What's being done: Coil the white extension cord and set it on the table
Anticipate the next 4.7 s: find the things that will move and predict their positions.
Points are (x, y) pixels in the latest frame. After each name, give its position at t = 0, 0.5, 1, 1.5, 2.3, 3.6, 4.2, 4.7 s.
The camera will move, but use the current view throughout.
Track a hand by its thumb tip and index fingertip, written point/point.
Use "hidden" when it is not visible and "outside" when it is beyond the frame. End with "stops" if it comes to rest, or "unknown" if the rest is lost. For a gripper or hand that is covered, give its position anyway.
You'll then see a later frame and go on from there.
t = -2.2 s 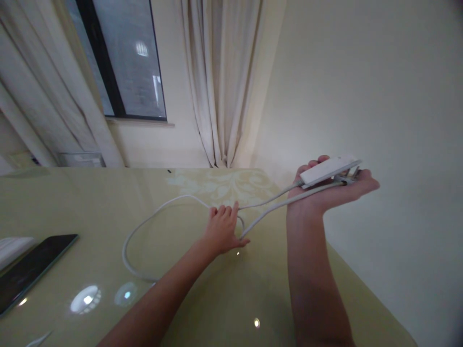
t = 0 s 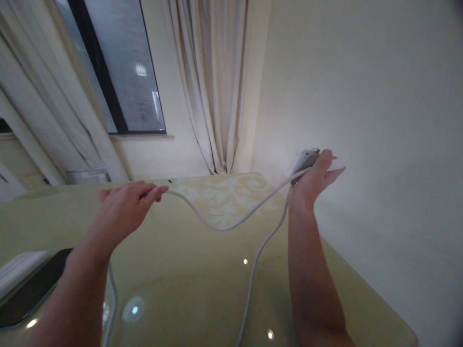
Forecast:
white extension cord: (228, 227) (244, 216) (219, 242) (227, 221) (207, 208) (193, 185) (215, 208) (211, 213)
left hand: (163, 186)/(158, 199) (148, 219)/(146, 228) (196, 252)/(197, 237) (196, 220)/(193, 224) (178, 175)/(177, 188) (169, 173)/(169, 179) (221, 201)/(224, 205) (230, 209)/(223, 206)
right hand: (330, 154)/(330, 163) (395, 179)/(373, 179) (328, 210)/(320, 212) (339, 212)/(328, 219) (262, 223)/(269, 217) (227, 170)/(229, 184) (250, 161)/(233, 177) (235, 165)/(227, 178)

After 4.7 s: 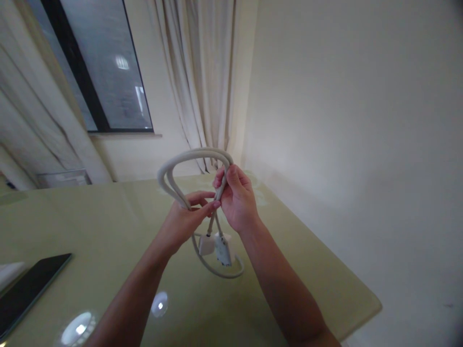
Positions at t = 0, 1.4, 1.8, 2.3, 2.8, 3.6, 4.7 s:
white extension cord: (206, 210) (184, 197) (182, 197) (163, 190) (165, 185) (157, 180) (188, 200)
left hand: (224, 205)/(218, 203) (202, 184)/(198, 189) (201, 184)/(195, 188) (132, 179)/(119, 180) (125, 167)/(135, 159) (166, 175)/(174, 174) (186, 187)/(184, 190)
right hand: (230, 164)/(221, 176) (194, 187)/(193, 193) (191, 189)/(188, 192) (213, 186)/(210, 191) (200, 201)/(196, 208) (185, 206)/(187, 217) (217, 181)/(210, 192)

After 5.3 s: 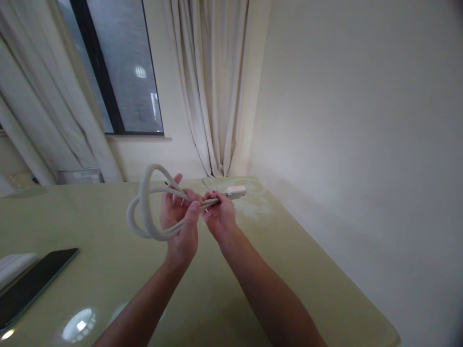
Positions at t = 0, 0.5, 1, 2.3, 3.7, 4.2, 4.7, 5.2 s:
white extension cord: (184, 200) (199, 209) (199, 196) (176, 270) (188, 210) (214, 212) (230, 216) (242, 206)
left hand: (199, 199)/(186, 190) (190, 195)/(183, 208) (197, 198)/(189, 207) (201, 132)/(184, 145) (171, 187)/(178, 199) (213, 211)/(218, 225) (231, 224)/(226, 220) (237, 210)/(233, 214)
right hand: (212, 192)/(217, 193) (214, 196)/(221, 200) (202, 202)/(205, 201) (188, 218)/(191, 209) (238, 231)/(229, 237) (236, 222)/(231, 225) (247, 217)/(254, 212) (261, 205)/(268, 203)

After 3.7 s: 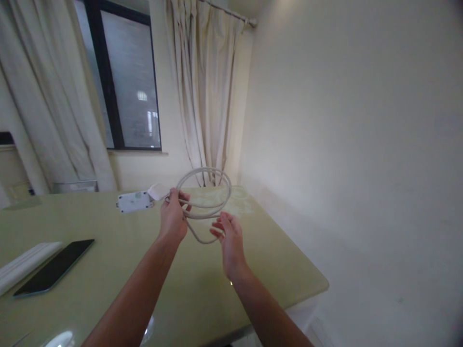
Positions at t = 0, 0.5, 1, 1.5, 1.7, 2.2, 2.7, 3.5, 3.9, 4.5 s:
white extension cord: (188, 200) (206, 208) (219, 217) (229, 210) (228, 210) (229, 210) (230, 209) (232, 209) stops
left hand: (177, 186)/(181, 194) (205, 208)/(208, 218) (220, 223)/(215, 221) (225, 212)/(222, 217) (224, 212)/(221, 215) (219, 213)/(220, 218) (198, 240)/(188, 251) (193, 241)/(183, 254) (200, 244)/(189, 258) (211, 235)/(199, 247)
right hand: (220, 212)/(216, 220) (222, 215)/(218, 219) (233, 218)/(239, 214) (246, 209)/(252, 208) (244, 207)/(252, 210) (249, 211)/(256, 209) (241, 213)/(242, 216) (237, 217)/(241, 224) (236, 219)/(238, 213) (237, 219)/(239, 218)

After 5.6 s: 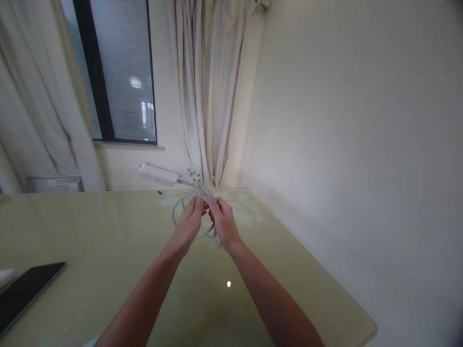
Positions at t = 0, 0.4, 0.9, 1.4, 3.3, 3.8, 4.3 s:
white extension cord: (192, 198) (194, 207) (216, 210) (190, 227) (190, 229) (208, 219) (202, 224)
left hand: (207, 197)/(211, 204) (201, 198)/(201, 199) (188, 206)/(185, 211) (198, 196)/(204, 201) (194, 197)/(198, 203) (215, 203)/(213, 200) (215, 206)/(212, 202)
right hand: (212, 198)/(211, 210) (202, 198)/(201, 206) (262, 175)/(261, 185) (210, 194)/(208, 204) (213, 192)/(208, 196) (209, 195)/(206, 193) (215, 192)/(221, 193)

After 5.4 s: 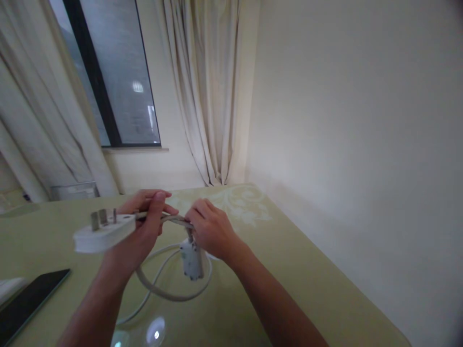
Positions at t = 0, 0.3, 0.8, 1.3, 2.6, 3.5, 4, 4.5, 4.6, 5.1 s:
white extension cord: (170, 251) (173, 259) (192, 243) (179, 253) (213, 253) (202, 241) (201, 239) (200, 248) (200, 247) (181, 233)
left hand: (169, 194)/(169, 195) (161, 189)/(164, 195) (176, 191)/(183, 187) (165, 181)/(176, 190) (132, 194)/(135, 202) (196, 202)/(187, 209) (183, 193)/(188, 205) (198, 207)/(200, 215) (198, 207)/(201, 214) (164, 186)/(174, 201)
right hand: (185, 221)/(187, 222) (176, 233)/(176, 215) (208, 196)/(206, 185) (203, 207)/(203, 203) unknown

